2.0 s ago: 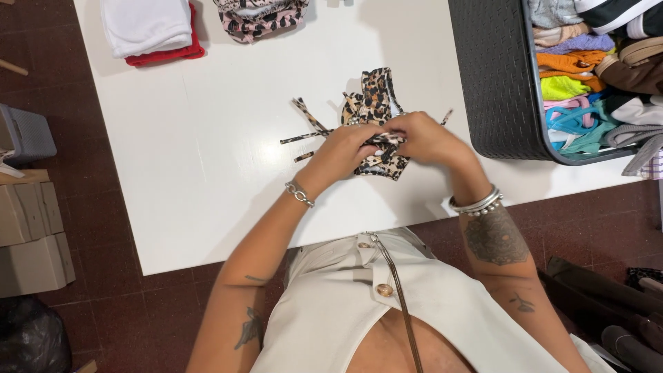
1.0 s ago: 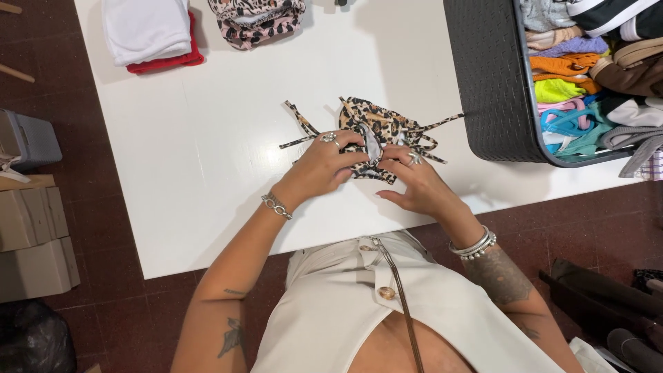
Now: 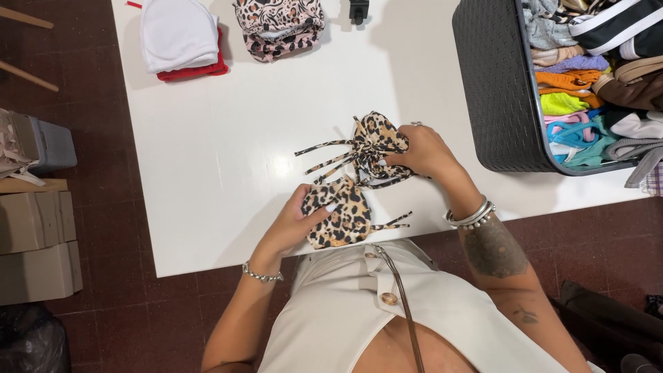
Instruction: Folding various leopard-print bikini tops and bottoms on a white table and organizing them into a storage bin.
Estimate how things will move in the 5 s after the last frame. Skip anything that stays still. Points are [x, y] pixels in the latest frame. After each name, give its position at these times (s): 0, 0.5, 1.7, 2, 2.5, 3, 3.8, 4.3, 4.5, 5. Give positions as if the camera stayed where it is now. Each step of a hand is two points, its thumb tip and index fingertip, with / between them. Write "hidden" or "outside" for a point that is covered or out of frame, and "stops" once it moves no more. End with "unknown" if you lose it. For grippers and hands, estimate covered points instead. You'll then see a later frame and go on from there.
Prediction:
tan leopard-print bikini bottom: [339, 213] hidden hidden [408, 225] hidden hidden hidden hidden hidden hidden
tan leopard-print bikini top: [377, 147] [365, 164] [406, 183] [426, 186] [391, 181] [414, 194] [333, 138] outside outside outside
left hand: [331, 208]/[324, 195] [344, 150]/[370, 154] [407, 206]/[397, 131] [416, 210]/[412, 185] [394, 199]/[401, 156] [407, 199]/[406, 183] [331, 122]/[322, 105] outside outside outside
right hand: [391, 163]/[402, 133] [394, 187]/[372, 189] [399, 193]/[424, 157] [446, 220]/[446, 152] [419, 218]/[405, 196] [436, 203]/[416, 166] [351, 158]/[352, 103] [369, 136]/[371, 104] [389, 148]/[389, 127] [399, 150]/[401, 132]

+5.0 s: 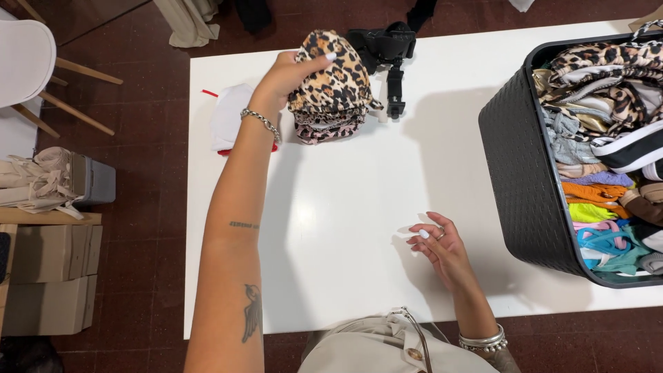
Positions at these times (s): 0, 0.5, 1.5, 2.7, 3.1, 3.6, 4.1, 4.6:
tan leopard-print bikini top: [330, 78] [329, 86] [336, 90] [332, 103] stops
pale leopard-print bikini bottom: hidden hidden [590, 64] [412, 236] [415, 232] [415, 233] [410, 232] [478, 292]
pale leopard-print bikini top: hidden hidden [612, 57] [434, 189] stops
left hand: [333, 60]/[320, 60] [327, 77]/[315, 71] [338, 122]/[316, 82] [380, 257]/[378, 225] [409, 228]/[406, 206] [372, 170]/[374, 175] [398, 213]/[394, 192] [421, 326]/[432, 330]
right hand: [428, 235]/[429, 216] [426, 236]/[429, 216] [629, 79]/[655, 40] [455, 223]/[460, 203] [438, 234]/[441, 211] [444, 238]/[445, 234] [436, 247]/[440, 242] [512, 309]/[510, 305]

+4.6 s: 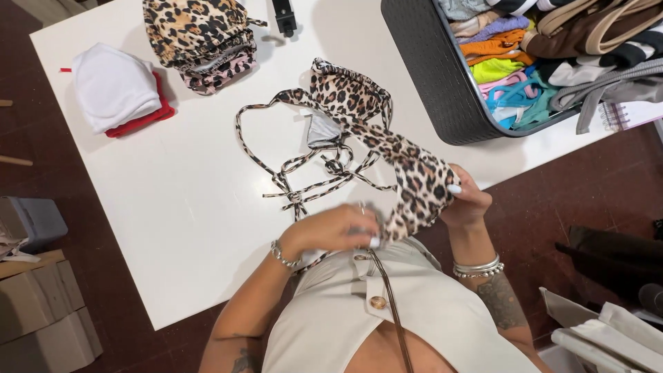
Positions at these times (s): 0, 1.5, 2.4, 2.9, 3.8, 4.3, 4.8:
pale leopard-print bikini bottom: [416, 186] [402, 198] [379, 167] [372, 168] [386, 172] [369, 174] [380, 179]
left hand: [373, 236]/[384, 236] [408, 167]/[417, 168] [369, 132]/[394, 125] [335, 125]/[366, 117] [374, 175]/[380, 156] [349, 160]/[373, 152] [384, 191]/[374, 171]
right hand: [450, 191]/[448, 188] [439, 178]/[449, 119] [407, 190]/[414, 161] [412, 187]/[409, 170] [449, 176]/[431, 166] [396, 188]/[406, 185] [414, 169]/[421, 172]

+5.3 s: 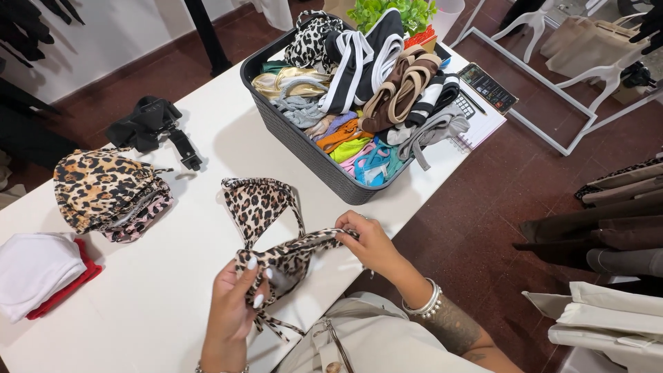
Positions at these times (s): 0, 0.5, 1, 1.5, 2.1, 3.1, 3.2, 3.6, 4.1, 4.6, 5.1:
pale leopard-print bikini bottom: [282, 264] [243, 270] [242, 277] [255, 268] [260, 274] [268, 325] [259, 348] [227, 341] [231, 335] [229, 336] [213, 337]
left hand: [256, 266]/[258, 267] [205, 262]/[212, 269] [213, 269]/[222, 274] [216, 279]/[230, 284] [232, 292]/[234, 280] outside outside outside outside/[133, 370] [164, 366]/[162, 367] [146, 365]/[152, 351]
right hand: [338, 233]/[339, 232] [354, 202]/[355, 213] [293, 279]/[285, 242] [291, 241]/[275, 241] [290, 256]/[287, 257] [349, 275]/[337, 272] [346, 284]/[335, 284] [247, 269]/[248, 269] [242, 277]/[233, 271] [236, 274]/[229, 271] [213, 273]/[205, 261]

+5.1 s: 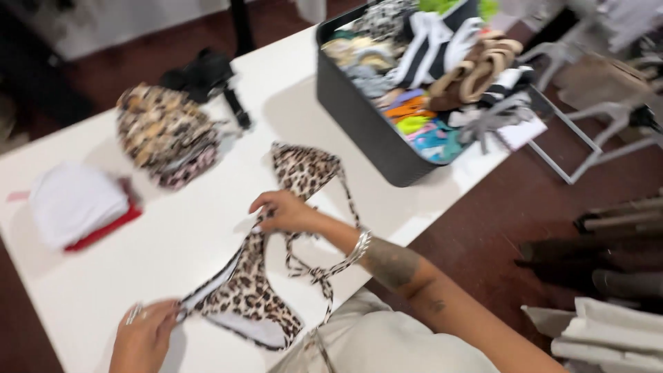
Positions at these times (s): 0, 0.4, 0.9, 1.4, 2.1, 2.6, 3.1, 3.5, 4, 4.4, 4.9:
pale leopard-print bikini bottom: [246, 295] [239, 292] [234, 298] [233, 297] [222, 297] [228, 297] [234, 278] [249, 291] [248, 299] [246, 296] [238, 289]
left hand: [171, 317]/[177, 305] [166, 305]/[172, 298] [157, 308]/[162, 301] [161, 311]/[159, 309] [150, 300]/[151, 307] [158, 309]/[146, 306] [160, 285]/[119, 280] [219, 278]/[227, 268] [237, 293]/[237, 275] [235, 285]/[229, 273] [234, 279]/[190, 272]
right hand: [259, 228]/[251, 215] [248, 234]/[246, 216] [238, 295]/[213, 276] [246, 299]/[216, 287] [247, 315]/[212, 289] [243, 313]/[201, 273] [237, 328]/[220, 282] [252, 257]/[243, 242] [256, 254]/[239, 245] [250, 299]/[233, 268] [276, 319]/[276, 313]

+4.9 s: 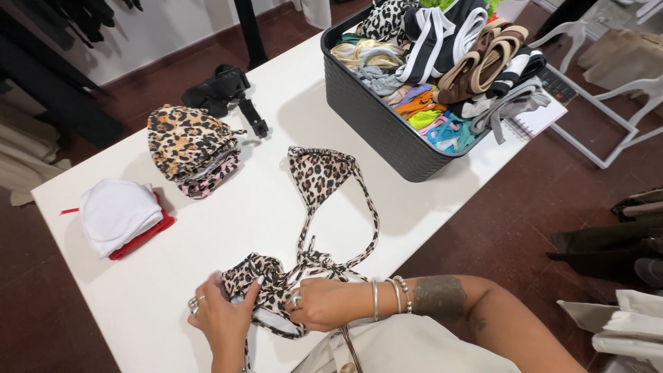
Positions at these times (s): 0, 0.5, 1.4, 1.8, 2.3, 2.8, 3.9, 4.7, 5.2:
pale leopard-print bikini bottom: [261, 292] [269, 258] [289, 267] [282, 306] [297, 261] [162, 107] [172, 120] stops
pale leopard-print bikini top: [320, 174] [320, 174] [320, 174] [320, 174] [320, 174] [320, 174] [321, 165] [364, 274] [336, 269]
left hand: [257, 283]/[216, 277] [275, 275]/[253, 258] [286, 269]/[284, 257] [278, 302]/[286, 265] [292, 255]/[282, 241] [129, 91]/[118, 102] [163, 127]/[122, 108] [348, 282]/[375, 245] [313, 281]/[333, 270]
right hand: [298, 320]/[298, 314] [287, 255]/[290, 238] [315, 297]/[284, 258] [318, 258]/[321, 268] [328, 237]/[308, 220] [348, 215]/[342, 199] [340, 152]/[340, 144] [355, 261]/[340, 241] [345, 212]/[329, 206]

